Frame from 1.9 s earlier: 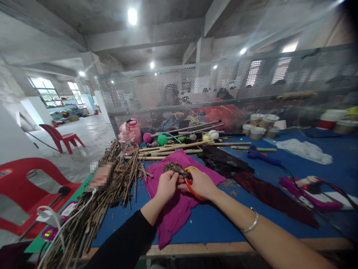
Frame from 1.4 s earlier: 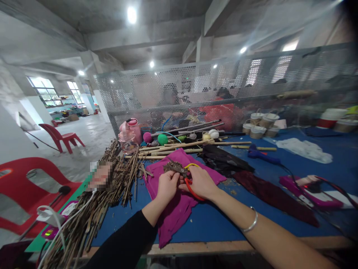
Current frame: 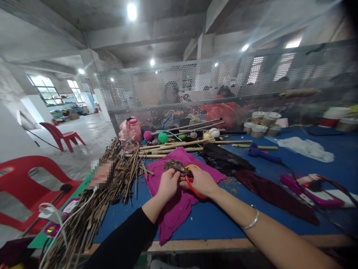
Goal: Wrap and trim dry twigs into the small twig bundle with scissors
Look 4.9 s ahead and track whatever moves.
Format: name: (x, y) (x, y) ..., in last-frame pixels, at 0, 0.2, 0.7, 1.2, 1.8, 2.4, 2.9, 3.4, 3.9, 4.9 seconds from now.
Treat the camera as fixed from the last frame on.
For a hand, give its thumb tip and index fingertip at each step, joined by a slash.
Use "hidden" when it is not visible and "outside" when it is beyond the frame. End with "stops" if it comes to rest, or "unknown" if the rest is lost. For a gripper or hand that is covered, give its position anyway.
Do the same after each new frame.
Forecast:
red and yellow handled scissors: (187, 175) (187, 175) (187, 174) (188, 174) (187, 174) (186, 174) (188, 174) (182, 169) (186, 170) (185, 172)
left hand: (183, 171)/(184, 172) (182, 171)/(183, 172) (181, 171)/(182, 173) (181, 172)/(183, 176) (181, 171)/(182, 176) (178, 171)/(181, 172) (179, 171)/(183, 172) (176, 167)/(179, 171) (178, 168)/(181, 172) (179, 170)/(182, 171)

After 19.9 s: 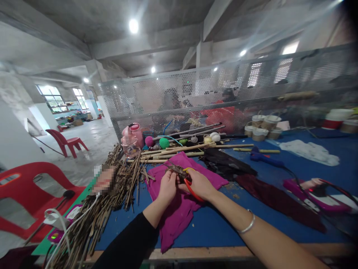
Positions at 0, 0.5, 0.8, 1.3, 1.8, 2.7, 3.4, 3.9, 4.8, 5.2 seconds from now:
red and yellow handled scissors: (185, 176) (184, 177) (184, 178) (185, 178) (185, 178) (185, 178) (185, 179) (197, 174) (196, 172) (194, 172)
left hand: (176, 171)/(178, 175) (177, 171)/(177, 174) (177, 170)/(178, 174) (175, 171)/(176, 172) (175, 172)/(177, 173) (172, 169)/(175, 173) (173, 170)/(176, 174) (169, 171)/(169, 172) (134, 181)/(132, 180) (134, 175)/(130, 175)
right hand: (181, 186)/(183, 175) (180, 185)/(182, 176) (180, 185)/(183, 179) (180, 186)/(184, 176) (181, 184)/(184, 178) (181, 183)/(184, 178) (180, 186)/(184, 180) (191, 178)/(195, 178) (189, 175)/(193, 174) (189, 176)/(191, 172)

